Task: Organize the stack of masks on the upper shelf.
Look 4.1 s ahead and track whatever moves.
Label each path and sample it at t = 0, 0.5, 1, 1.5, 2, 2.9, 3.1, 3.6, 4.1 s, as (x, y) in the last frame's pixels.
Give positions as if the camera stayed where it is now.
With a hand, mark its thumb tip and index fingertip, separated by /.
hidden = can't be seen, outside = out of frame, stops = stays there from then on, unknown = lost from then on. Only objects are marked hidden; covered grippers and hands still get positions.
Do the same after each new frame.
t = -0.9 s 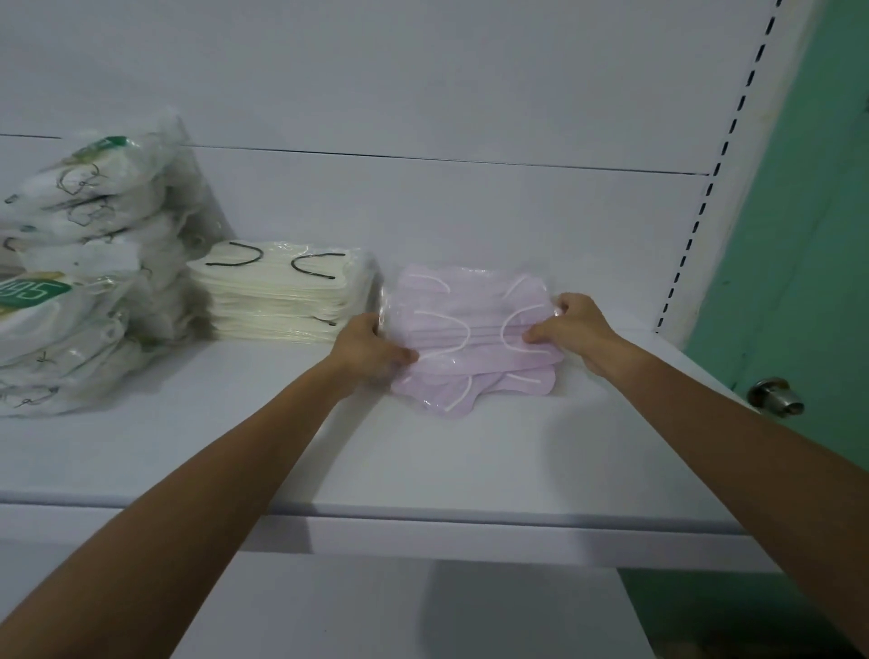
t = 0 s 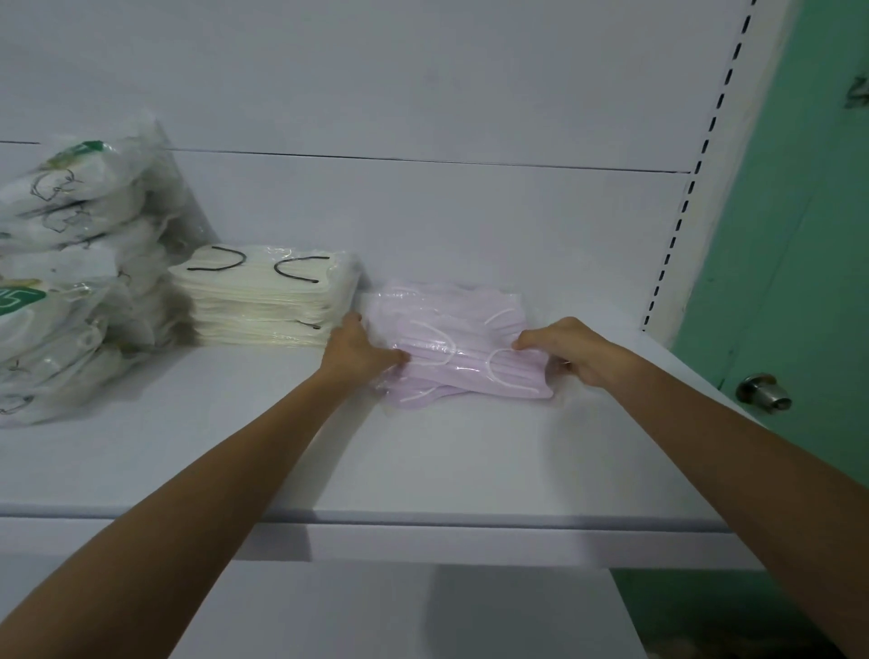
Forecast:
stack of packaged pink masks: (458, 345) (457, 344) (463, 308) (458, 343) (454, 311) (457, 285) (450, 276) (454, 314) (449, 311)
left hand: (407, 351)/(360, 316) (405, 340)/(372, 323) (405, 319)/(398, 300) (409, 353)/(378, 320) (397, 338)/(382, 294) (390, 277)/(352, 261) (389, 267)/(345, 237) (399, 296)/(390, 288) (407, 266)/(394, 262)
right hand: (512, 348)/(533, 344) (511, 350)/(538, 338) (520, 312)/(550, 307) (509, 342)/(522, 322) (519, 331)/(517, 297) (516, 284)/(523, 278) (505, 258)/(510, 260) (484, 286)/(511, 274) (499, 263)/(492, 281)

